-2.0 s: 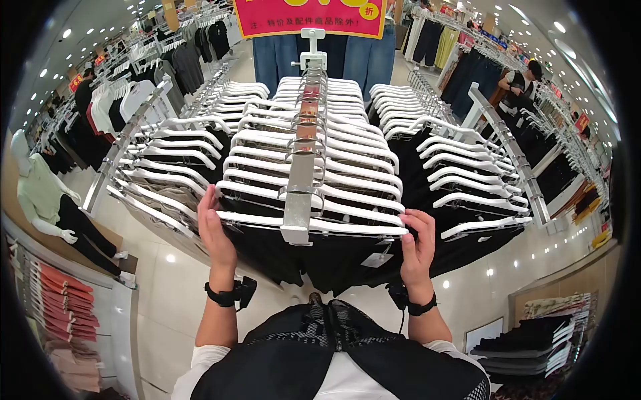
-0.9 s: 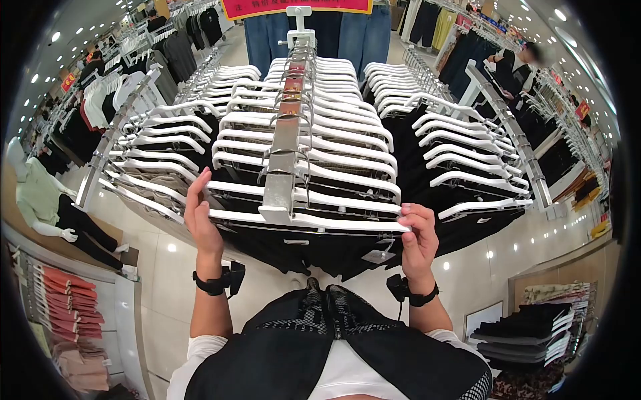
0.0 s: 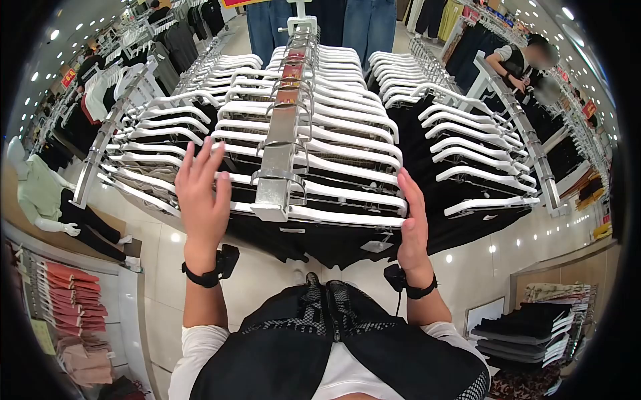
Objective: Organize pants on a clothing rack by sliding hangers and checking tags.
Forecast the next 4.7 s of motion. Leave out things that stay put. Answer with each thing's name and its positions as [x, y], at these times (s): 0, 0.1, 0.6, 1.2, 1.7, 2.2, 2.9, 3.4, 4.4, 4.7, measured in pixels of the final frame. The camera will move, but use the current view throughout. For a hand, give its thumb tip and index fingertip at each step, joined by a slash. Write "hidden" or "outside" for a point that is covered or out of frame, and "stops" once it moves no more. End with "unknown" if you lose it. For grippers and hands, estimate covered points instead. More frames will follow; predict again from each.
black pants on white clip hanger: [307, 233] [309, 231] [314, 236] [330, 243] [330, 248] [330, 248] [328, 246] [327, 244] [302, 233] [293, 231]
left hand: [219, 173]/[221, 147] [228, 175]/[232, 151] [229, 175]/[231, 149] [231, 179]/[231, 154] [231, 184]/[228, 159] [230, 185]/[229, 165] [231, 183]/[230, 163] [234, 186]/[229, 163] [184, 229]/[176, 206] [158, 193]/[151, 166]
right hand: [412, 220]/[400, 175] [414, 217]/[401, 175] [415, 220]/[392, 182] [421, 217]/[395, 184] [421, 214]/[393, 189] [419, 211]/[392, 190] [416, 206]/[391, 189] [419, 205]/[389, 190] [405, 204]/[402, 183] [351, 209]/[359, 184]

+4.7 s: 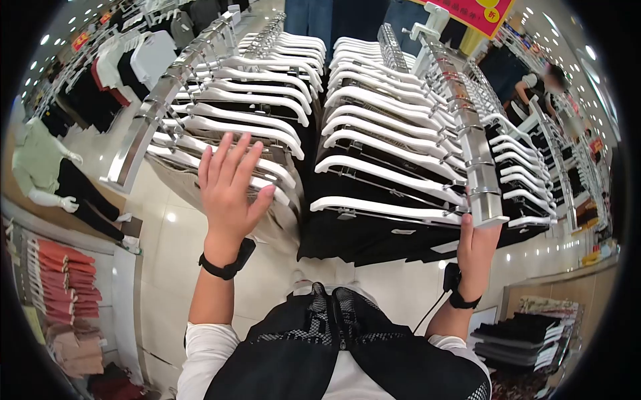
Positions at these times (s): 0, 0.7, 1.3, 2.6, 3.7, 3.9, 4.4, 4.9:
black pants on white clip hanger: [406, 233] [390, 224] [391, 226] [393, 226] [398, 226] [405, 228] [432, 238] [439, 243]
left hand: [266, 179]/[257, 141] [271, 169]/[263, 136] [269, 168]/[261, 135] [268, 170]/[259, 136] [263, 172]/[259, 139] [261, 177]/[260, 145] [365, 222]/[361, 190] [358, 240]/[365, 217]
right hand: [467, 217]/[474, 197] [461, 207]/[462, 182] [460, 208]/[462, 183] [460, 212]/[464, 197] [458, 213]/[464, 195] [459, 211]/[470, 189] [482, 223]/[490, 205] [478, 223]/[487, 205]

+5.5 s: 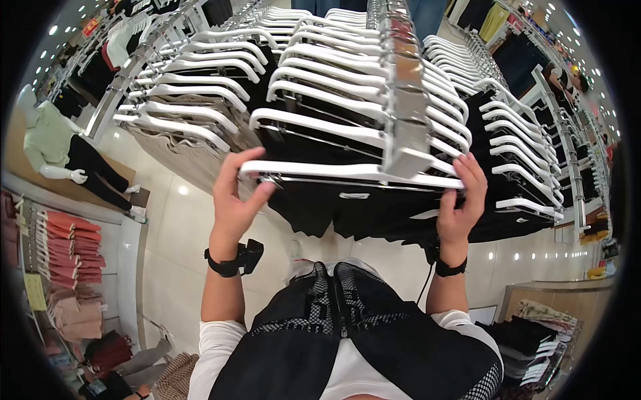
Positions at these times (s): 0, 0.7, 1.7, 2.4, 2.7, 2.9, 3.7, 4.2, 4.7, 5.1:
black pants on white clip hanger: [357, 197] [356, 193] [383, 196] [370, 192] [359, 182] [355, 179] [354, 195] [363, 204] [372, 203] [371, 199]
left hand: [272, 184]/[262, 153] [282, 184]/[280, 156] [278, 163]/[281, 140] [271, 185]/[274, 164] [263, 172]/[265, 156] [263, 170]/[265, 157] [272, 173]/[273, 148] [267, 174]/[265, 156] [263, 167]/[262, 157] [259, 166]/[260, 155]
right hand: [452, 187]/[456, 162] [453, 206]/[477, 191] [451, 204]/[477, 177] [449, 199]/[471, 184] [452, 193]/[476, 179] [454, 191]/[478, 179] [455, 221]/[479, 209] [444, 218]/[457, 197] [447, 209]/[456, 195] [447, 209]/[455, 194]

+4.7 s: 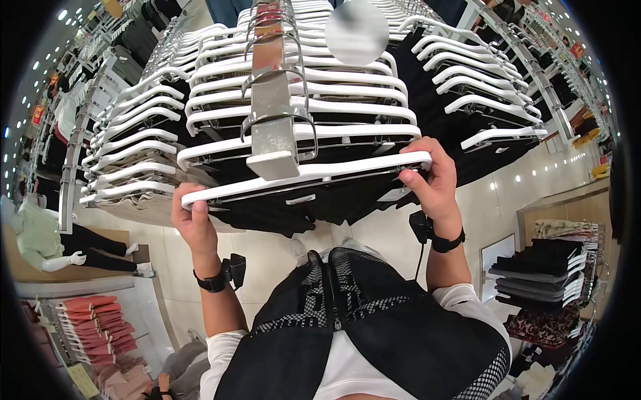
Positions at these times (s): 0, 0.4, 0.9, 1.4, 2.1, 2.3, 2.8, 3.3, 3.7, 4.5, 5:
left hand: [201, 201]/[200, 190] [197, 202]/[198, 189] [206, 202]/[199, 181] [205, 200]/[199, 178] [190, 174]/[181, 124] [186, 160]/[187, 117] [181, 135]/[178, 106] [189, 118]/[191, 97] [208, 121]/[198, 95] [220, 169]/[199, 135] [230, 196]/[207, 163]
right hand: [397, 173]/[404, 154] [398, 173]/[404, 154] [410, 167]/[402, 144] [409, 166]/[404, 146] [432, 143]/[406, 111] [431, 140]/[408, 110] [433, 124]/[417, 87] [436, 97]/[403, 75] [422, 83]/[394, 66] [424, 69]/[394, 57] [404, 52]/[373, 51]

